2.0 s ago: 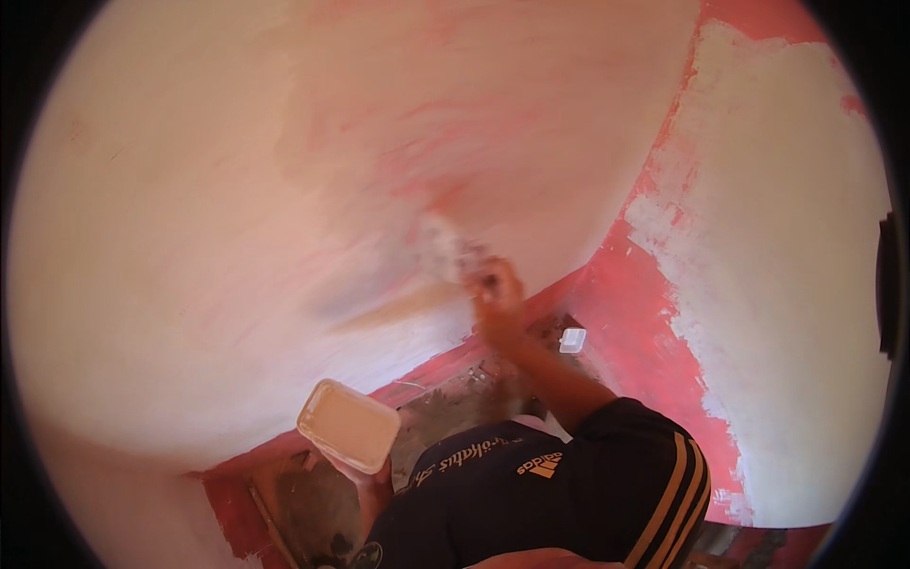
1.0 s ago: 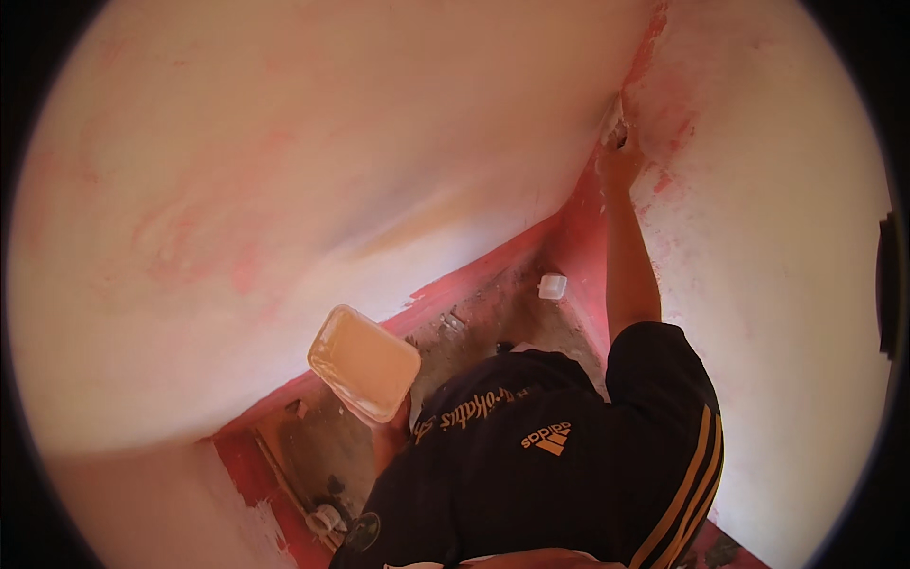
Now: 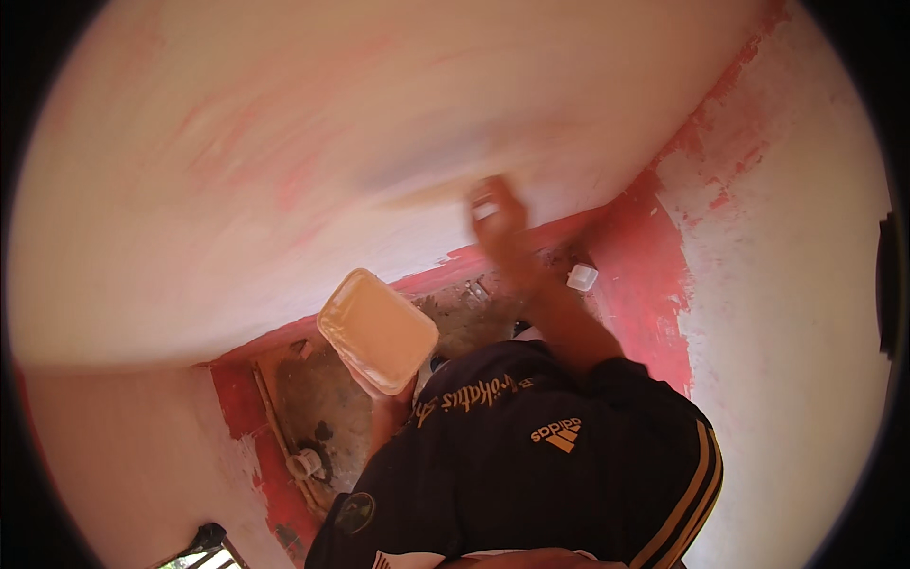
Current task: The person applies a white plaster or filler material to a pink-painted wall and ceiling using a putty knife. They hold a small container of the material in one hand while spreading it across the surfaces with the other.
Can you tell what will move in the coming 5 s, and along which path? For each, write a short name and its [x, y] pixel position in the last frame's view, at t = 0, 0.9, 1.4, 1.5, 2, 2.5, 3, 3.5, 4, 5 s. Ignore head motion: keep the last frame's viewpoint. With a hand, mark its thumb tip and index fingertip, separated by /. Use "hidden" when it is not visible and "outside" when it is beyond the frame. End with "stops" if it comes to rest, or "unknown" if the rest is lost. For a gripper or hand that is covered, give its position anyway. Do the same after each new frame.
clear plastic tub of filler: [377, 330] [252, 372] [209, 385] [211, 380] [287, 323] [367, 290] [358, 329] [352, 363] [300, 410] [182, 463]
wide putty knife with red handle: [486, 196] [184, 326] [322, 277] [453, 143] hidden hidden hidden hidden hidden hidden
right hand: [474, 200]/[477, 199] [195, 340]/[194, 343] [344, 321]/[344, 290] [529, 219]/[540, 144] unknown

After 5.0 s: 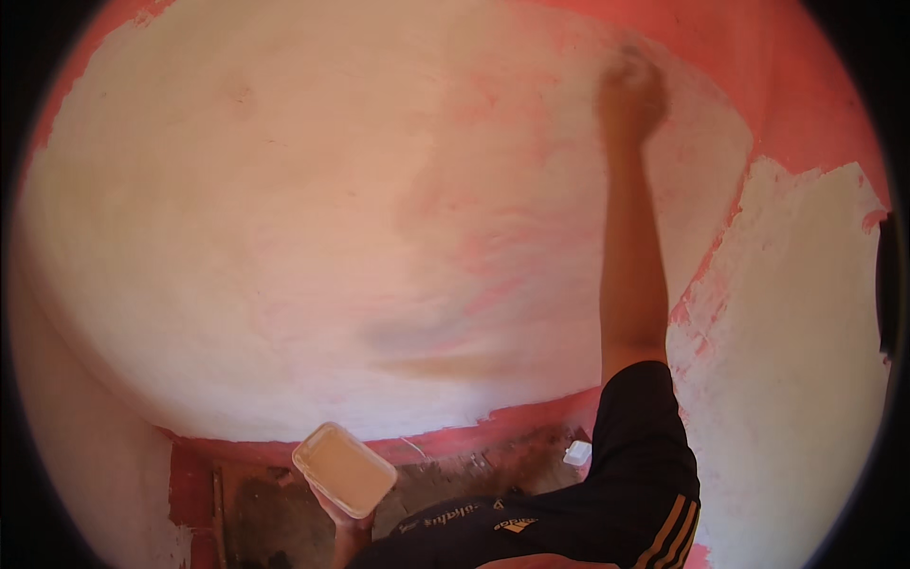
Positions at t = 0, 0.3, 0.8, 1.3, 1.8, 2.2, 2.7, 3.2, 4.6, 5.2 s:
clear plastic tub of filler: [344, 469] [339, 471] [391, 439] [539, 383] [613, 357] [631, 350] [584, 377] [462, 417] [608, 339] [631, 329]
wide putty knife with red handle: [626, 60] [410, 54] [645, 71] [755, 124] [755, 149] [755, 152] [762, 150] [540, 94] [752, 185] [757, 178]
left hand: [310, 473]/[331, 447] [304, 477]/[323, 453] [369, 440]/[376, 424] [510, 393]/[528, 370] [596, 358]/[607, 346] [619, 353]/[626, 342] [568, 384]/[578, 371] [432, 424]/[455, 402] [594, 345]/[600, 331] [616, 328]/[623, 316]
right hand: [618, 61]/[620, 42] [456, 101]/[436, 77] [653, 109]/[645, 85] [748, 123]/[753, 112] [752, 151]/[754, 142] [749, 153]/[755, 140] [758, 146]/[757, 143] [573, 123]/[566, 97] [751, 186]/[752, 185] [751, 177]/[751, 175]

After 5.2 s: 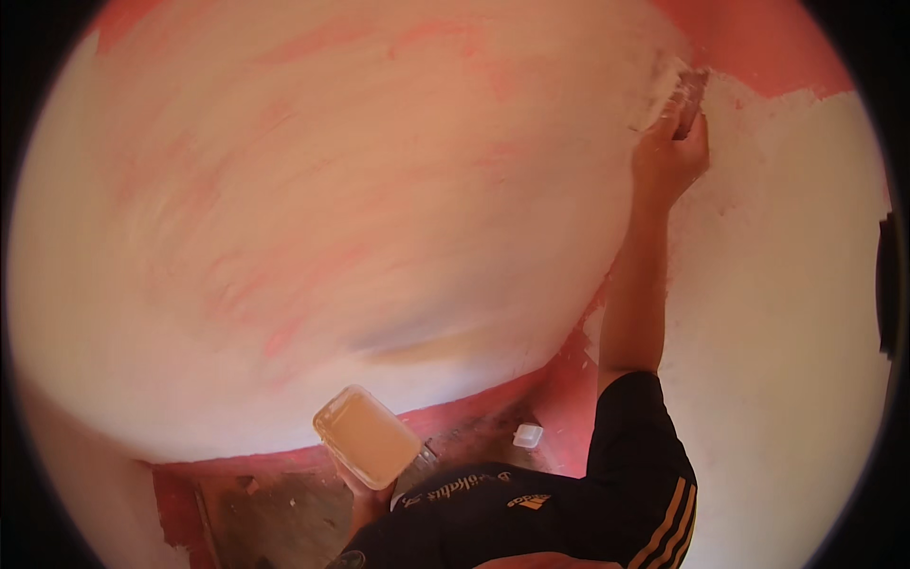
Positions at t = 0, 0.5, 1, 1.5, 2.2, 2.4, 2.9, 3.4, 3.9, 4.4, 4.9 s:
clear plastic tub of filler: [367, 437] [233, 469] [173, 470] [163, 484] [240, 489] [269, 476] [397, 462] [407, 477] [403, 483] [426, 486] [435, 481]
wide putty knife with red handle: [677, 100] [92, 268] [76, 341] [96, 380] [334, 459] [364, 448] [449, 446] [423, 468] [422, 475] [434, 487] [435, 484]
left hand: [329, 441]/[352, 418] [209, 471]/[224, 454] [158, 467]/[166, 454] [149, 482]/[156, 469] [216, 490]/[230, 474] [245, 475]/[266, 456] [358, 467]/[384, 443] [373, 477]/[402, 452] [369, 484]/[397, 457] [390, 486]/[417, 464] [392, 482]/[427, 461]
right hand: [657, 99]/[660, 93] [130, 278]/[114, 265] [90, 353]/[76, 342] [101, 379]/[85, 367] [338, 470]/[345, 453] [375, 464]/[383, 444] [461, 446]/[463, 435] [428, 467]/[432, 460] [427, 475]/[429, 469] [433, 487]/[437, 479] [433, 481]/[428, 475]

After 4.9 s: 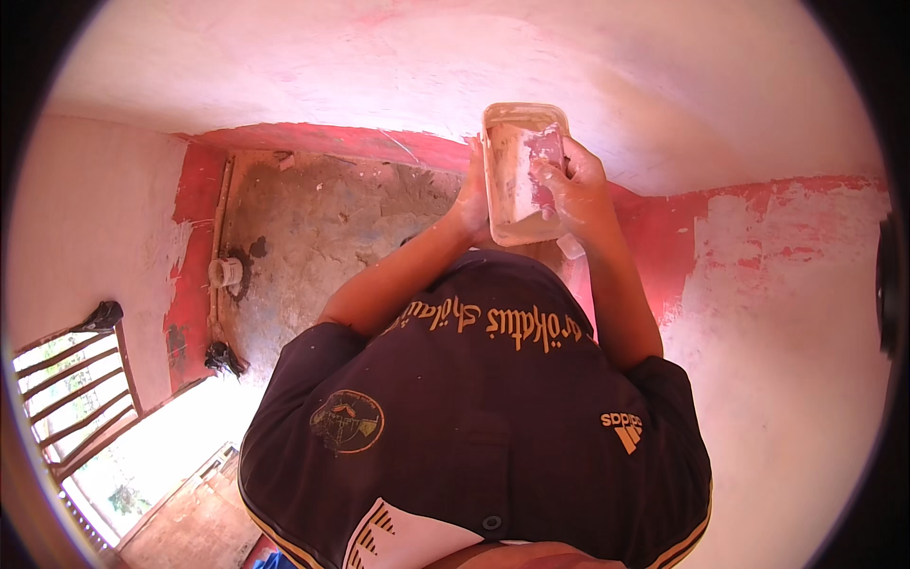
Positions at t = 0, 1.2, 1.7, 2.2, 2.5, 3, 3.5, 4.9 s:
clear plastic tub of filler: [526, 174] [400, 142] [271, 162] [256, 185] [247, 189] [282, 179] [397, 166] [582, 153]
wide putty knife with red handle: [533, 172] [436, 127] [282, 152] [257, 175] [246, 188] [287, 185] [546, 199] [661, 186]
left hand: [465, 135]/[535, 139] [354, 111]/[416, 109] [253, 131]/[295, 132] [248, 155]/[269, 159] [236, 161]/[261, 164] [269, 147]/[303, 156] [375, 130]/[413, 140] [583, 148]/[583, 150]
right hand: [536, 164]/[531, 153] [442, 155]/[456, 147] [279, 173]/[294, 162] [252, 191]/[267, 172] [242, 203]/[252, 188] [280, 206]/[300, 181] [535, 213]/[548, 202] [651, 186]/[652, 186]

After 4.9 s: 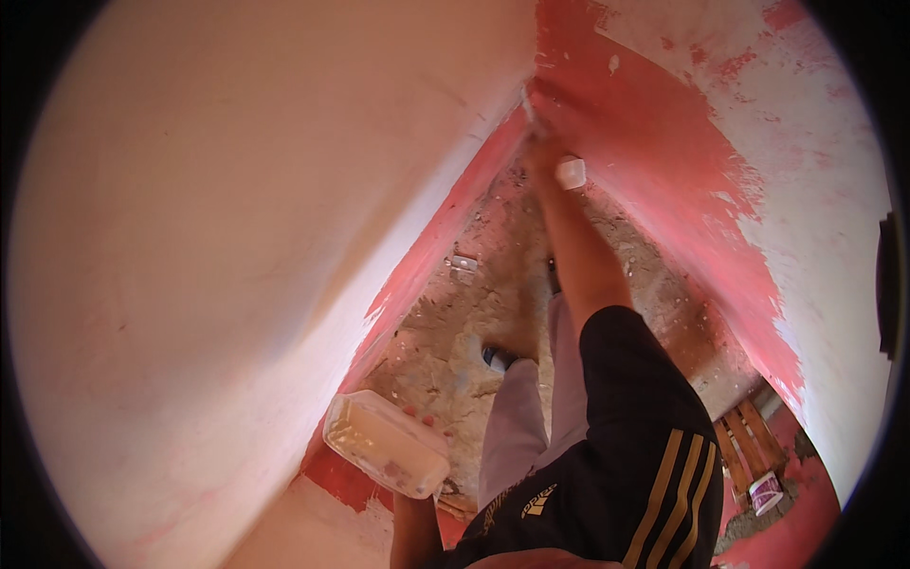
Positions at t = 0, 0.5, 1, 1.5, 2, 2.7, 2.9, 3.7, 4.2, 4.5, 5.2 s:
clear plastic tub of filler: [387, 442] [392, 428] [400, 433] [400, 432] [395, 424] [369, 482] [384, 465] [392, 434] [412, 420] [405, 420] [358, 480]
wide putty knife with red handle: [532, 111] [546, 106] [549, 95] [537, 141] [502, 192] [483, 200] [428, 315] [493, 234] [442, 304] [528, 144] [412, 306]
left hand: [376, 453]/[387, 411] [385, 437]/[395, 399] [390, 449]/[397, 402] [391, 448]/[399, 400] [394, 437]/[396, 393] [352, 495]/[367, 456] [364, 476]/[380, 439] [384, 434]/[392, 409] [401, 430]/[412, 396] [401, 427]/[408, 395] [343, 484]/[357, 462]
right hand: [526, 137]/[527, 132] [528, 138]/[528, 132] [540, 114]/[539, 110] [535, 155]/[540, 146] [506, 208]/[505, 189] [479, 222]/[478, 212] [424, 317]/[417, 302] [495, 245]/[495, 230] [447, 313]/[438, 297] [517, 151]/[519, 137] [406, 316]/[406, 310]

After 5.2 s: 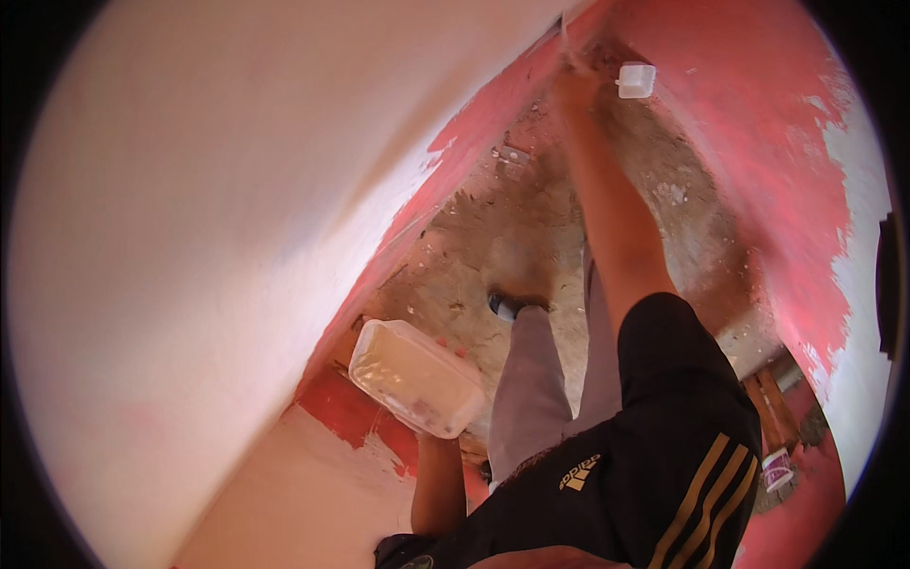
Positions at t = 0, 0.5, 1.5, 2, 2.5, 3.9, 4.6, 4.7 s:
clear plastic tub of filler: [417, 378] [350, 500] outside outside outside outside outside [384, 521]
wide putty knife with red handle: [566, 46] [422, 400] outside outside outside outside [692, 347] [665, 87]
left hand: [386, 388]/[416, 340] [320, 507]/[335, 476] outside outside outside outside outside/[345, 559] [348, 535]/[358, 486]
right hand: [553, 59]/[549, 56] [443, 406]/[447, 391] outside outside outside outside [736, 383]/[728, 347] [701, 115]/[691, 92]

